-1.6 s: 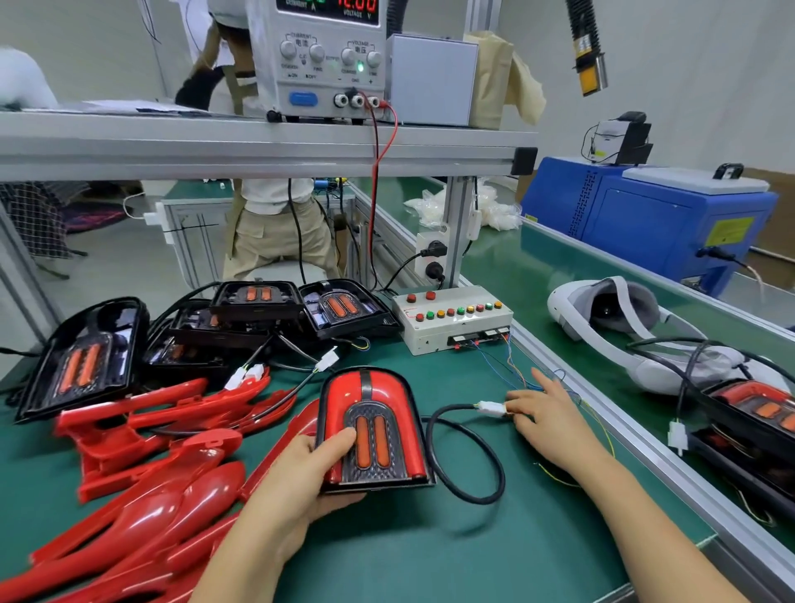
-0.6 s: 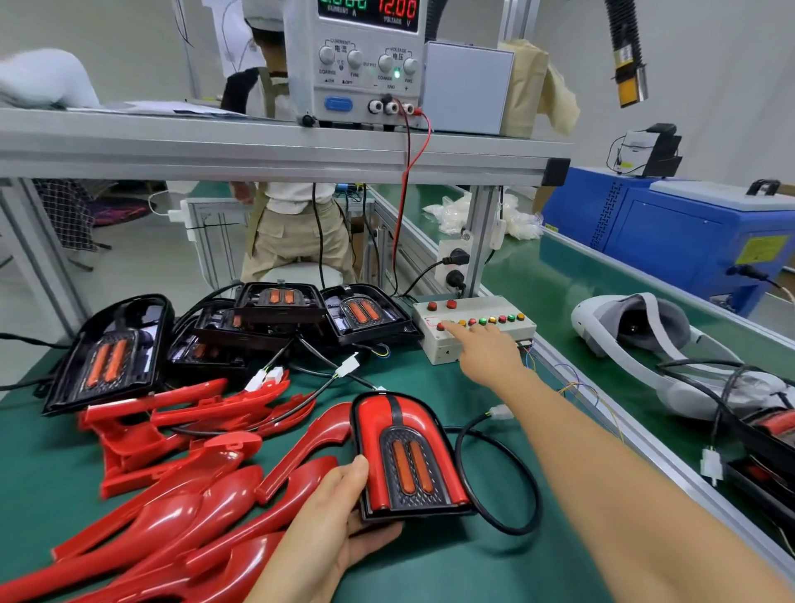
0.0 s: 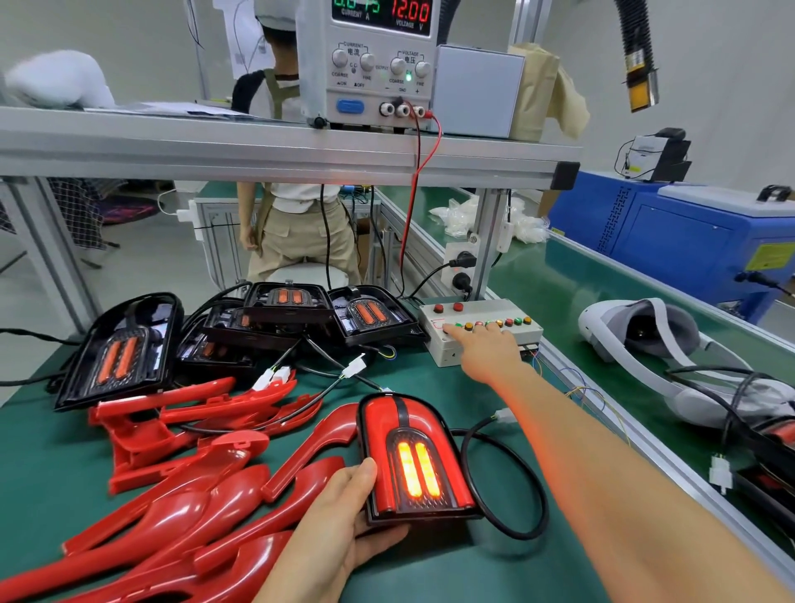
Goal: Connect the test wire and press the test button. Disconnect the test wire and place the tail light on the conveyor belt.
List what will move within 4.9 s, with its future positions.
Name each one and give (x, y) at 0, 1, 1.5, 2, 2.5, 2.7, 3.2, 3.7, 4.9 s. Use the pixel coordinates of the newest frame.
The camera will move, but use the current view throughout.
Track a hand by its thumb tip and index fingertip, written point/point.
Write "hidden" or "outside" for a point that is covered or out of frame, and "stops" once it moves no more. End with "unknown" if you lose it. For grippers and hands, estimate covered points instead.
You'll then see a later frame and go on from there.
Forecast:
right hand: (468, 349)/(447, 319) (485, 346)/(465, 319) (534, 343)/(523, 316) (543, 342)/(523, 315) (535, 339)/(521, 306) (507, 350)/(491, 345) (503, 424)/(496, 409) (505, 422)/(503, 407) (499, 429)/(498, 412)

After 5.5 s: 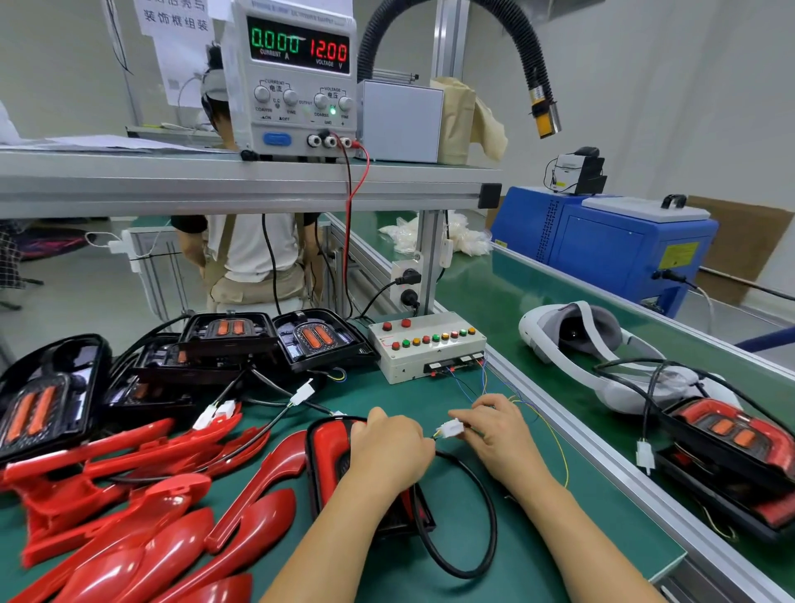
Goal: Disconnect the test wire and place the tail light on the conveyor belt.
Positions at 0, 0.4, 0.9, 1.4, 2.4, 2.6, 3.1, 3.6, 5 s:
tail light with red housing: (360, 475) (360, 475) (370, 484) (359, 477) (538, 356) (617, 355) (654, 349) (765, 374) (781, 412)
test wire with white connector: (456, 426) (491, 414) (509, 454) stops
left hand: (420, 431)/(415, 452) (411, 418)/(404, 442) (403, 421)/(383, 440) (343, 486)/(339, 467) (481, 387)/(476, 369) (539, 372)/(545, 361) (662, 532)/(679, 508) (693, 406)/(676, 358) (571, 432)/(567, 407)
right hand: (464, 440)/(455, 420) (509, 418)/(499, 424) (393, 502)/(401, 456) (385, 470)/(391, 468) (552, 367)/(562, 351) (637, 369)/(641, 361) (690, 375)/(682, 369) outside (614, 388)/(613, 374)

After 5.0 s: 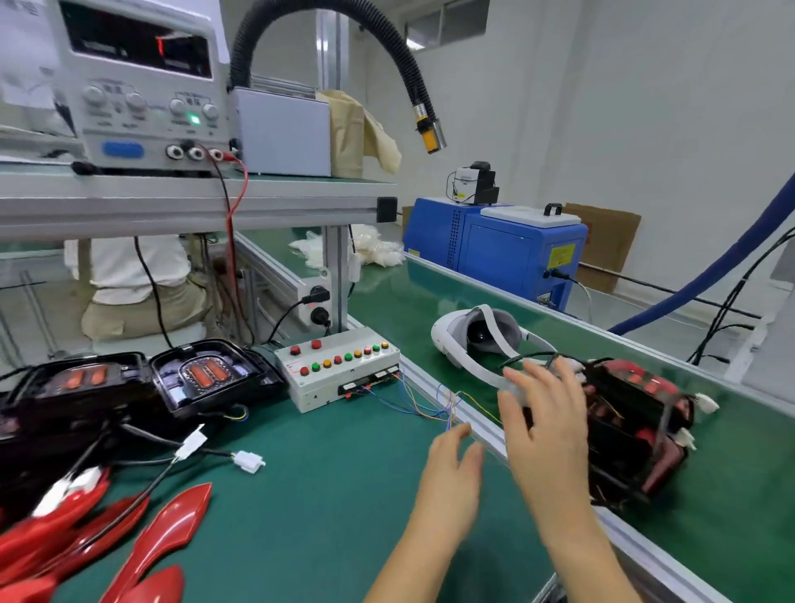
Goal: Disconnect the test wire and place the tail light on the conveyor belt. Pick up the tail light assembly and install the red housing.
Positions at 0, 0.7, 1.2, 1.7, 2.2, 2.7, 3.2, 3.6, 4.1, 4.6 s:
black tail light assembly: (214, 375) (214, 375) (205, 382) (252, 403) (283, 488) (290, 592) (332, 542) (335, 570) outside outside
curved red housing piece: (161, 535) (161, 535) (161, 535) (161, 535) (161, 535) (161, 535) (161, 535) (161, 535) (161, 535) (203, 525)
left hand: (474, 440)/(470, 414) (155, 545)/(174, 532) (152, 536)/(170, 529) (160, 528)/(177, 526) (230, 521)/(246, 502) (177, 574)/(224, 549) outside (180, 587)/(186, 566) (103, 565)/(133, 534) (197, 562)/(165, 554)
right hand: (506, 392)/(505, 377) (243, 372)/(274, 367) (248, 376)/(245, 388) (305, 408)/(295, 417) (316, 534)/(308, 529) (378, 522)/(376, 558) (391, 495)/(367, 516) (384, 499)/(362, 525) (353, 527)/(336, 558) (337, 543)/(320, 570)

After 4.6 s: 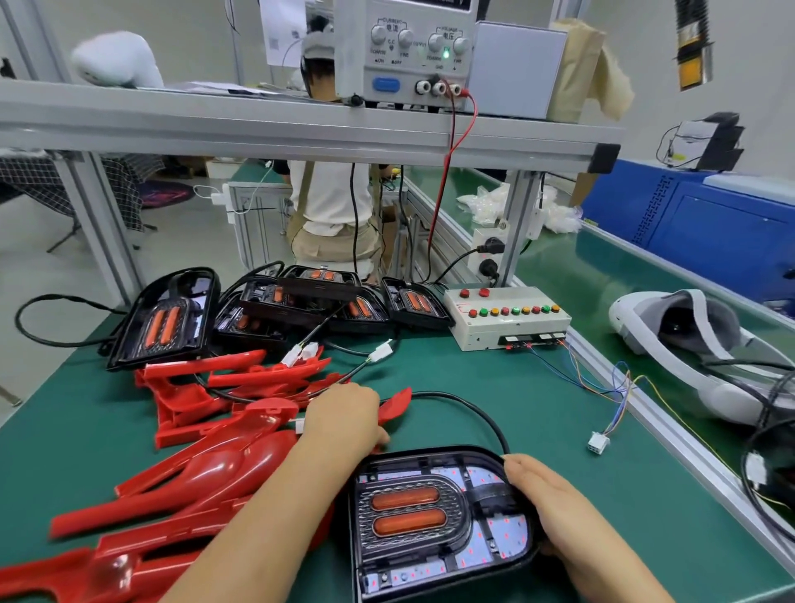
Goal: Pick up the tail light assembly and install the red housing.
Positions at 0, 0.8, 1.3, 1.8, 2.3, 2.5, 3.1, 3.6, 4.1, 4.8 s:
black tail light assembly: (441, 520) (439, 520) (472, 526) (424, 494) (423, 492) (424, 497) (424, 499) (423, 500) (421, 504) (428, 500)
curved red housing piece: (388, 408) (408, 399) (483, 486) (495, 526) (494, 523) (494, 527) (490, 535) (455, 541) (453, 565) (454, 558)
left hand: (384, 432)/(363, 418) (417, 405)/(412, 374) (481, 475)/(473, 422) outside/(477, 530) (489, 602)/(467, 519) (487, 596)/(467, 516) (487, 551)/(466, 510) (367, 512)/(332, 453) (384, 539)/(381, 505) (364, 522)/(348, 468)
right hand: (499, 465)/(480, 479) (501, 465)/(473, 468) (500, 463)/(471, 465) (514, 456)/(484, 449) (513, 459)/(484, 448) (509, 460)/(483, 448) (498, 471)/(482, 444) (492, 458)/(479, 443) stops

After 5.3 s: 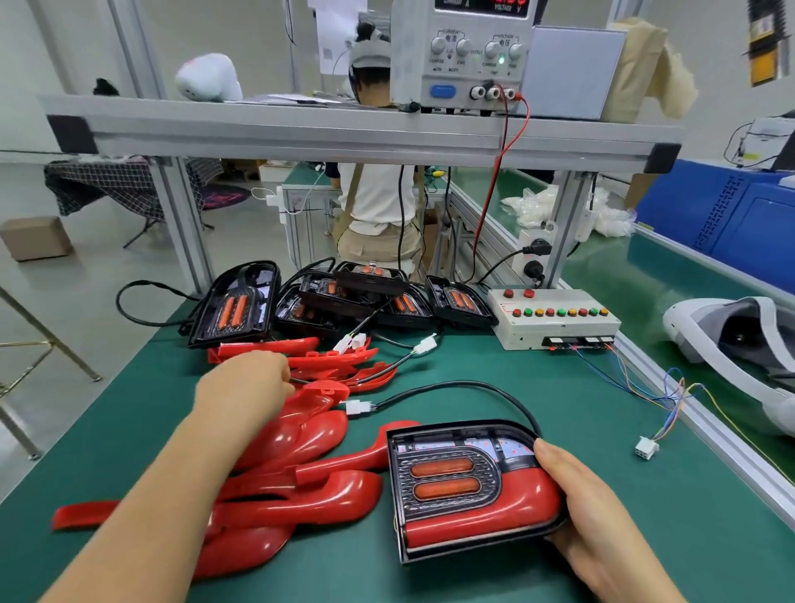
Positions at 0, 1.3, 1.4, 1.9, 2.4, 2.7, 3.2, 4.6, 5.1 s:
black tail light assembly: (475, 485) (464, 500) (465, 500) (469, 510) (471, 509) (471, 511) (468, 510) stops
curved red housing piece: (497, 515) (492, 531) stops
curved red housing piece: (308, 398) (328, 371) (338, 355) (479, 439) (482, 453) (487, 452) (490, 451) (486, 453) (480, 452)
left hand: (292, 381)/(290, 378) (338, 373)/(330, 356) (340, 362)/(327, 341) (472, 424)/(475, 405) (475, 440)/(471, 427) (482, 438)/(477, 422) (485, 435)/(486, 423) (479, 439)/(488, 418) (488, 413)/(476, 441)

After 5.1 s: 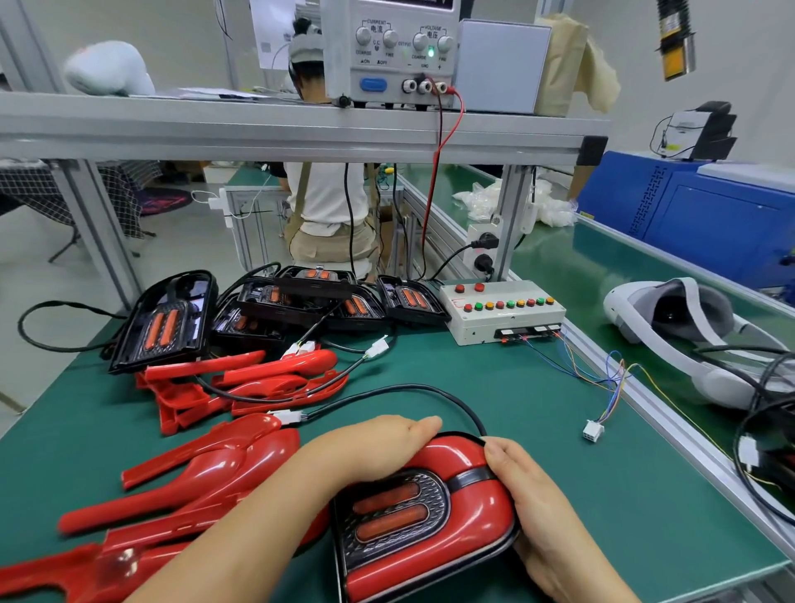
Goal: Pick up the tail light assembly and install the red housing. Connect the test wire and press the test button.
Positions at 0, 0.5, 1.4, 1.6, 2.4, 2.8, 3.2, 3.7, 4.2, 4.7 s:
black tail light assembly: (422, 513) (425, 512) (444, 479) (444, 483) (449, 473) (451, 468) (446, 467) (468, 466) (448, 459) (448, 459)
test wire with white connector: (593, 430) (593, 430) (593, 430) (593, 430) (593, 430) (593, 430) (576, 428) (557, 425) (527, 416) (533, 416)
curved red housing piece: (447, 542) (449, 542) (473, 502) (484, 493) (489, 472) (488, 467) (484, 469) (502, 478) (482, 469) (482, 469)
curved red housing piece: (435, 455) (435, 454) (429, 425) (420, 437) (412, 444) (414, 434) (419, 424) (452, 415) (425, 426) (425, 426)
left hand: (440, 415)/(432, 443) (436, 411)/(423, 445) (415, 398)/(404, 384) (424, 388)/(429, 425) (422, 417)/(424, 440) (426, 422)/(409, 403) (426, 416)/(432, 402) (465, 413)/(464, 400) (300, 396)/(300, 384) (391, 327)/(391, 324)
right hand: (476, 444)/(460, 449) (476, 444)/(462, 446) (499, 414)/(467, 430) (489, 409)/(468, 426) (470, 393)/(455, 415) (479, 392)/(449, 422) (574, 420)/(552, 388) (557, 419)/(556, 409) (524, 411)/(532, 415) (531, 413)/(534, 415)

